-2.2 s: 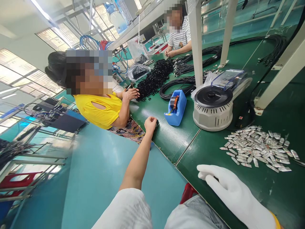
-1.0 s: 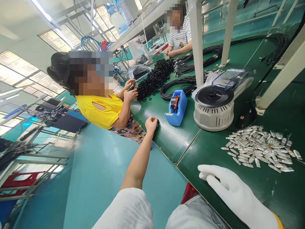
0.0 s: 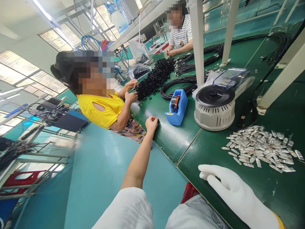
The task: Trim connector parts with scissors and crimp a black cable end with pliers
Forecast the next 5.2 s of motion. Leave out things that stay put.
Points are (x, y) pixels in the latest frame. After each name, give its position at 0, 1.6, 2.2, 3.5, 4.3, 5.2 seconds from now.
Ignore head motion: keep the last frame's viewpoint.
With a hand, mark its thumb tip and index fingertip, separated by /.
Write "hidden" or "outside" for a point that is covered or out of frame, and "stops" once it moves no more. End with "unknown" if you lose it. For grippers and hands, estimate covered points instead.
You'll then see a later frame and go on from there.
right hand: (209, 176)/(204, 169) (210, 177)/(204, 169) (210, 176)/(204, 169) (210, 177)/(204, 169) (209, 177)/(203, 169) (217, 184)/(205, 177)

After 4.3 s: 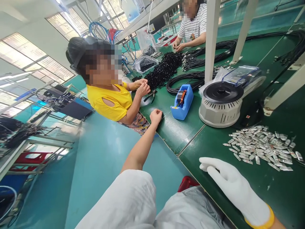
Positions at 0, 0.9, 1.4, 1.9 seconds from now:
right hand: (209, 168)/(203, 161) (216, 174)/(204, 168) (211, 171)/(202, 169) (203, 184)/(207, 185)

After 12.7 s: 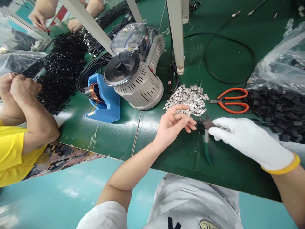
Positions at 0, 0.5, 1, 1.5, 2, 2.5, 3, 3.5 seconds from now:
green-handled cutting pliers: (207, 132) (206, 130) (197, 125) (212, 114) (206, 119) (202, 122) (227, 136) (239, 141)
small silver connector: (189, 114) (205, 133) (195, 119) (183, 110) (185, 112) (184, 112) (193, 126) (201, 130)
left hand: (193, 118)/(190, 111) (208, 139)/(210, 136) (197, 124)/(196, 121) (184, 111)/(182, 110) (187, 115)/(186, 103) (186, 118)/(189, 107) (191, 131)/(193, 130) (202, 132)/(202, 130)
right hand: (212, 131)/(219, 135) (207, 129)/(214, 134) (197, 145)/(209, 108) (218, 131)/(214, 107) (217, 131)/(211, 106) (214, 132)/(208, 109) (238, 151)/(230, 124) (246, 158)/(245, 132)

